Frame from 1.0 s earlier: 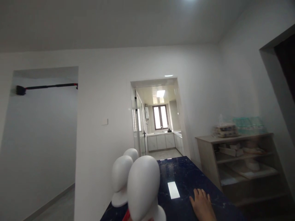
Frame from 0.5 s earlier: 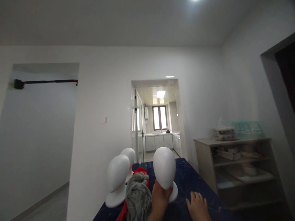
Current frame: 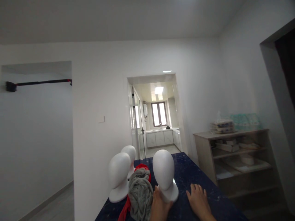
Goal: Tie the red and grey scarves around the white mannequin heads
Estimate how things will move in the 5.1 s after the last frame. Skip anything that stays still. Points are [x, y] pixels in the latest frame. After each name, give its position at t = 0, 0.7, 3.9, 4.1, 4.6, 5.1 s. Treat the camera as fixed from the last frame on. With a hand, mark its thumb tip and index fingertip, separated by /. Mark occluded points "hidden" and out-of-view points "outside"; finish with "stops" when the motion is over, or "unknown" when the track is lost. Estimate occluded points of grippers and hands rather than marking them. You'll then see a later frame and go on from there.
grey scarf: [140, 193] [140, 193] [143, 188] [143, 184] [138, 178] [135, 184]
left hand: [170, 204]/[159, 187] [167, 209]/[159, 193] [143, 160]/[143, 161] [142, 151]/[144, 153] [141, 141]/[145, 137] [129, 137]/[135, 135]
right hand: [190, 190]/[191, 185] [190, 191]/[191, 186] [183, 185]/[182, 177] [185, 183]/[183, 176] [164, 162]/[163, 156] [154, 163]/[155, 163]

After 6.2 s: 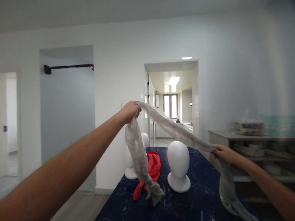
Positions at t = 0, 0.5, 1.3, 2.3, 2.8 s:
grey scarf: [159, 120] [162, 176] [179, 152] [196, 135] [209, 133]
left hand: [143, 110]/[143, 108] [172, 115]/[175, 114] [184, 138]/[188, 135] [160, 112]/[160, 110] [163, 126]/[162, 124]
right hand: [208, 157]/[210, 159] [154, 162]/[152, 153] [178, 128]/[180, 130] [203, 146]/[202, 145] unknown

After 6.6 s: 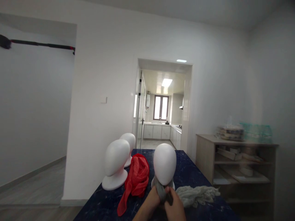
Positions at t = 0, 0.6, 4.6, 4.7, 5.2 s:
white mannequin head: [165, 168] [165, 168] [166, 174] stops
grey scarf: [187, 195] [187, 195] [177, 199] [178, 200] [192, 189]
left hand: [170, 190]/[169, 188] [168, 192]/[169, 188] [165, 208]/[163, 176] stops
right hand: [166, 200]/[165, 189] [166, 196]/[167, 188] [180, 211]/[176, 206] [186, 218]/[180, 211] [219, 194]/[216, 192]

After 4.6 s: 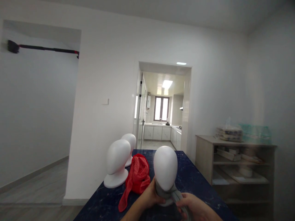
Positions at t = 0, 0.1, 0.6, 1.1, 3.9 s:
white mannequin head: [165, 173] [165, 173] [166, 174] [167, 174] [176, 150]
grey scarf: [175, 196] [176, 197] [190, 187] [199, 195] [185, 164]
left hand: [164, 205]/[162, 175] [164, 205]/[162, 175] [164, 206]/[160, 176] [163, 202]/[159, 174] [164, 201]/[166, 196]
right hand: [178, 207]/[174, 203] [183, 214]/[177, 208] [216, 192]/[213, 191] [164, 193]/[168, 176] [177, 168]/[184, 162]

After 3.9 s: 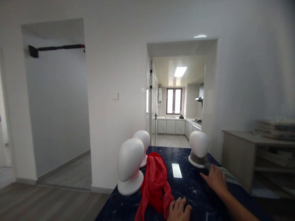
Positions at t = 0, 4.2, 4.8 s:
light red scarf: [154, 184] outside outside
right hand: [202, 172]/[211, 165] outside outside

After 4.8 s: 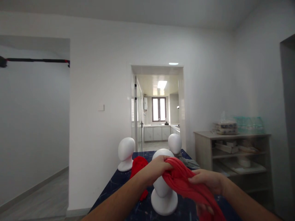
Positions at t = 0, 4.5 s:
light red scarf: [189, 184] [158, 200]
left hand: [177, 170]/[181, 168] [156, 196]/[158, 190]
right hand: [190, 183]/[183, 188] [164, 201]/[163, 194]

